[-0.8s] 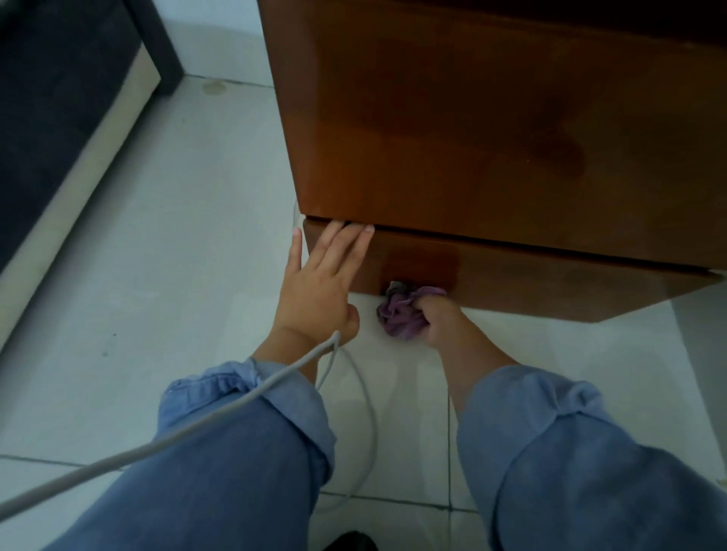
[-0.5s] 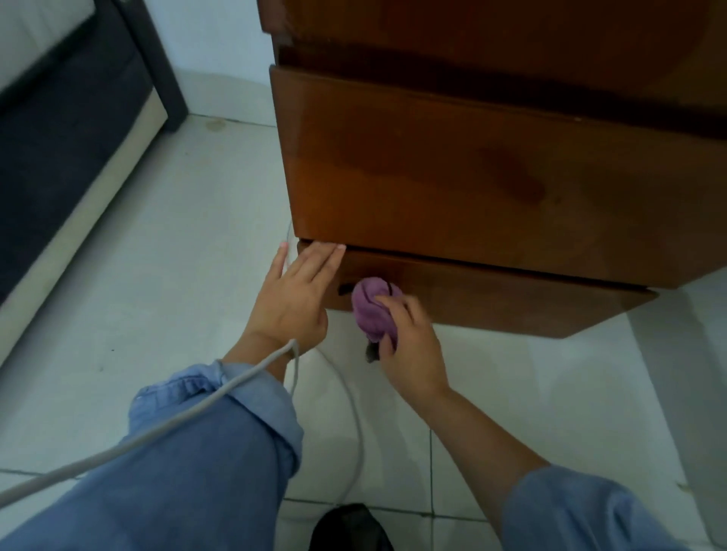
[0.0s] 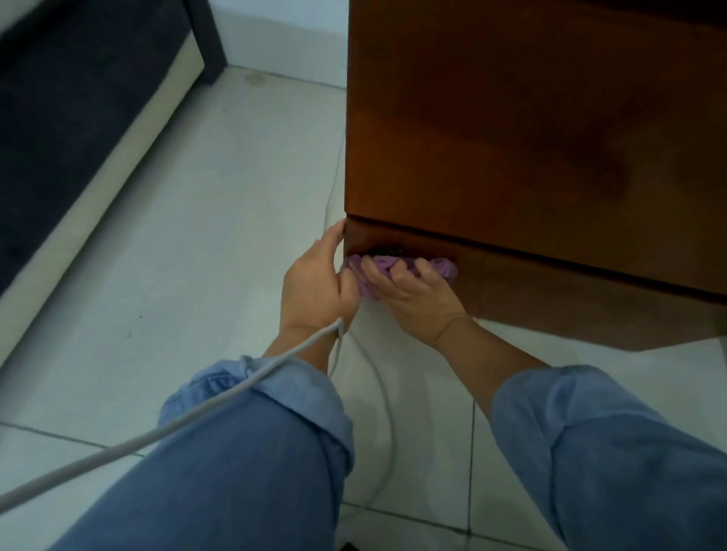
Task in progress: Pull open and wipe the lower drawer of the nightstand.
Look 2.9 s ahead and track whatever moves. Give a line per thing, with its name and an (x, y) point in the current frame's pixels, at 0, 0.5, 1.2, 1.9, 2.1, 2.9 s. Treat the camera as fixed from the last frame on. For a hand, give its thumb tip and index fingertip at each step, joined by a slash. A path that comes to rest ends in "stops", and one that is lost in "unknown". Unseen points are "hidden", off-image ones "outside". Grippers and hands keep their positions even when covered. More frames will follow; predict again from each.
purple cloth: (395, 273) (390, 314) (385, 287) (456, 341) (539, 323) hidden
left hand: (343, 266)/(346, 214) (332, 256)/(351, 227) (327, 237)/(354, 231) (403, 349)/(396, 370) (546, 299)/(500, 342) unknown
right hand: (392, 286)/(364, 260) (393, 332)/(373, 297) (392, 313)/(370, 279) (482, 351)/(475, 271) (572, 333)/(607, 207) unknown

